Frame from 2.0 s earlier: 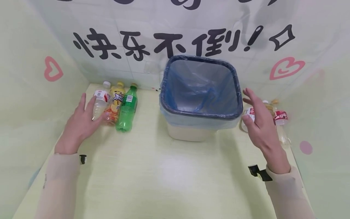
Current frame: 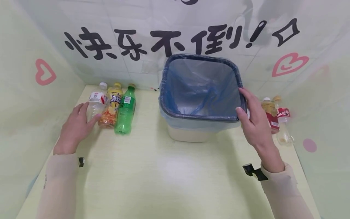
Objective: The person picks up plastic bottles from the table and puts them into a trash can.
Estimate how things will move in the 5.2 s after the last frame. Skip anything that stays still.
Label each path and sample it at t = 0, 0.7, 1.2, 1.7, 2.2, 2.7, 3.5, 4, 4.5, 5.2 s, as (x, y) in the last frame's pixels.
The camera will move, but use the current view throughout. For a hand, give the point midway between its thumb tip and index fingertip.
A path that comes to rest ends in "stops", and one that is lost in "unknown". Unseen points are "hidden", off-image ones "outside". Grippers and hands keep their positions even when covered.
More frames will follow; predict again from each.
clear water bottle with red and white label: (96, 103) (96, 103) (96, 103) (98, 100) (99, 99) (100, 100) (96, 97) (99, 88) (109, 82) (130, 72)
left hand: (89, 108) (89, 107) (92, 106) (93, 103) (94, 100) (94, 99) (89, 97) (93, 88) (103, 84) (122, 76)

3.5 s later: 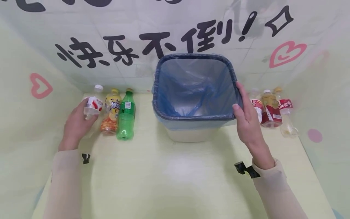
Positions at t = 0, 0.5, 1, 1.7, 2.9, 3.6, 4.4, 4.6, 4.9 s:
clear water bottle with red and white label: (94, 105) (95, 96) (103, 90) (120, 78) (163, 59) (191, 67) (208, 71) (207, 75) (207, 77)
left hand: (87, 106) (89, 97) (97, 92) (114, 83) (153, 62) (180, 69) (200, 73) (200, 76) (199, 78)

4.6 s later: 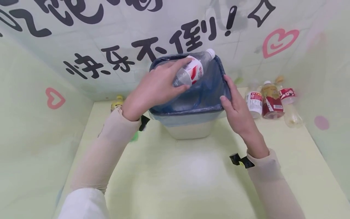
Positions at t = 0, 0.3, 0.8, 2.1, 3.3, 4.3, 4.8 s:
clear water bottle with red and white label: (191, 71) (192, 73) (191, 78) (191, 108) stops
left hand: (186, 72) (185, 75) (185, 81) (184, 80) (164, 72) (125, 78) (117, 90)

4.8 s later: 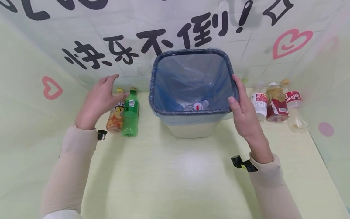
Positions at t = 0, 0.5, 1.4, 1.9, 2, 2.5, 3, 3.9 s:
yellow iced tea bottle: (116, 112) (116, 112) (116, 112) (118, 109) (118, 109) (114, 104) (119, 99) (153, 54)
left hand: (118, 83) (114, 94) (112, 105) (114, 106) (114, 105) (109, 102) (113, 97) (142, 58)

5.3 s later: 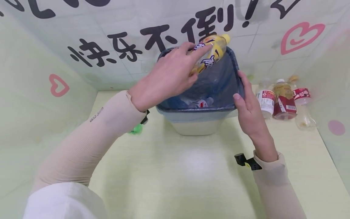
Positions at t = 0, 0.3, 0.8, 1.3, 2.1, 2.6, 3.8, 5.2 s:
yellow iced tea bottle: (206, 56) (205, 61) (189, 87) stops
green soda bottle: (136, 128) (136, 128) (136, 128) (136, 128) (136, 128) (136, 128) (136, 128) (137, 109)
left hand: (199, 61) (197, 66) (210, 74) (208, 69) (165, 49) unknown

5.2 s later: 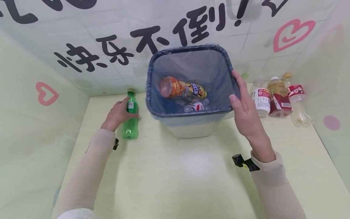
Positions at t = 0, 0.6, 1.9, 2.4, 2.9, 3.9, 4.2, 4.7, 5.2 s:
green soda bottle: (131, 114) (129, 116) (116, 88) (119, 59) (129, 34) (164, 18) (168, 22) (171, 46) (173, 87)
left hand: (129, 105) (129, 106) (119, 75) (117, 45) (130, 15) (158, 2) (161, 12) (163, 37) (165, 38)

